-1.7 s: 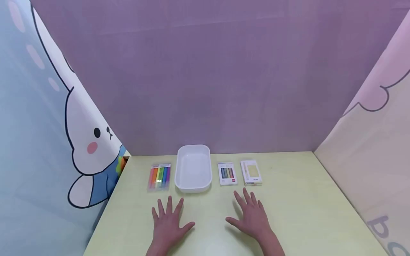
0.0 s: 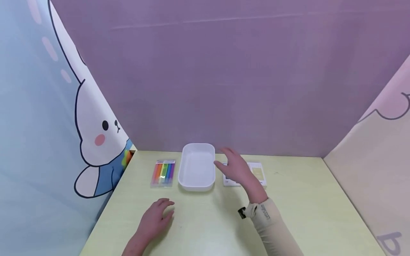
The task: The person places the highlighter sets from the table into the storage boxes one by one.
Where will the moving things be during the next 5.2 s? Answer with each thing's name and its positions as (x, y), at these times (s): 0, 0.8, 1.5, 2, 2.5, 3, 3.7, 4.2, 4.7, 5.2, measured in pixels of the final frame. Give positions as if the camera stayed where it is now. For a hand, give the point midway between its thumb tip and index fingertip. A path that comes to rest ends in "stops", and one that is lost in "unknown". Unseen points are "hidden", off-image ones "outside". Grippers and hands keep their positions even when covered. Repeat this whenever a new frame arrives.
clear pack of rainbow highlighters: (163, 174) (163, 174) (163, 174) (163, 174) (163, 174) (163, 174) (164, 171) (163, 169) (164, 163) (177, 158)
left hand: (172, 209) (169, 194) (165, 194) (160, 189) (162, 176) (165, 172) (163, 173) (161, 172) (162, 166) (176, 160)
right hand: (215, 155) (208, 150) (211, 159) stops

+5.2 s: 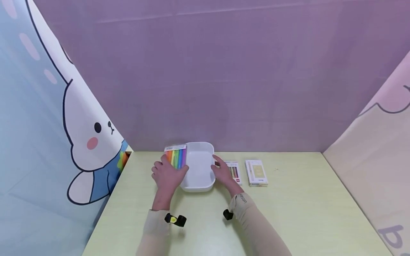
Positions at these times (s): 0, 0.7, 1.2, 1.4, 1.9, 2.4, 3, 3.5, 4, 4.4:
clear pack of rainbow highlighters: (176, 159) (187, 160) (192, 161) (193, 161) (197, 172) stops
left hand: (174, 161) (185, 161) (191, 162) (192, 162) (188, 164) (178, 164) stops
right hand: (211, 160) (210, 160) (210, 160) (210, 160) (210, 161) (210, 161) (210, 161) (209, 161) (212, 162) (221, 164)

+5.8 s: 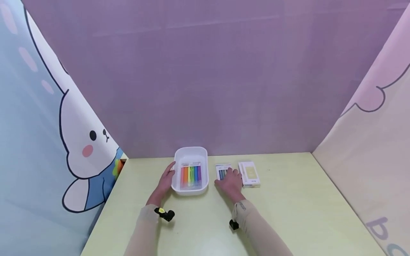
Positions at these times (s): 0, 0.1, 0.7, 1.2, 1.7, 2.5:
white box of multicolored pens: (224, 174) (224, 175) (222, 169) (217, 161) (207, 157) (191, 161)
right hand: (221, 176) (221, 175) (219, 170) (214, 162) (204, 159) (188, 161)

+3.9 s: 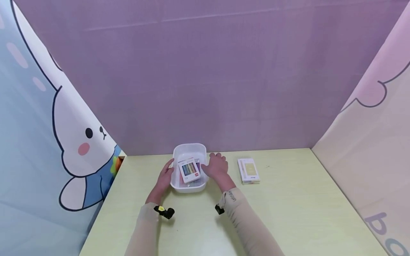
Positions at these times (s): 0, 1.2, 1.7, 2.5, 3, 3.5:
white box with yellow panel: (249, 170) (249, 170) (249, 170) (248, 169) (247, 168) (241, 166)
right hand: (205, 161) (240, 163) (245, 168) (246, 170) (245, 169) (239, 166)

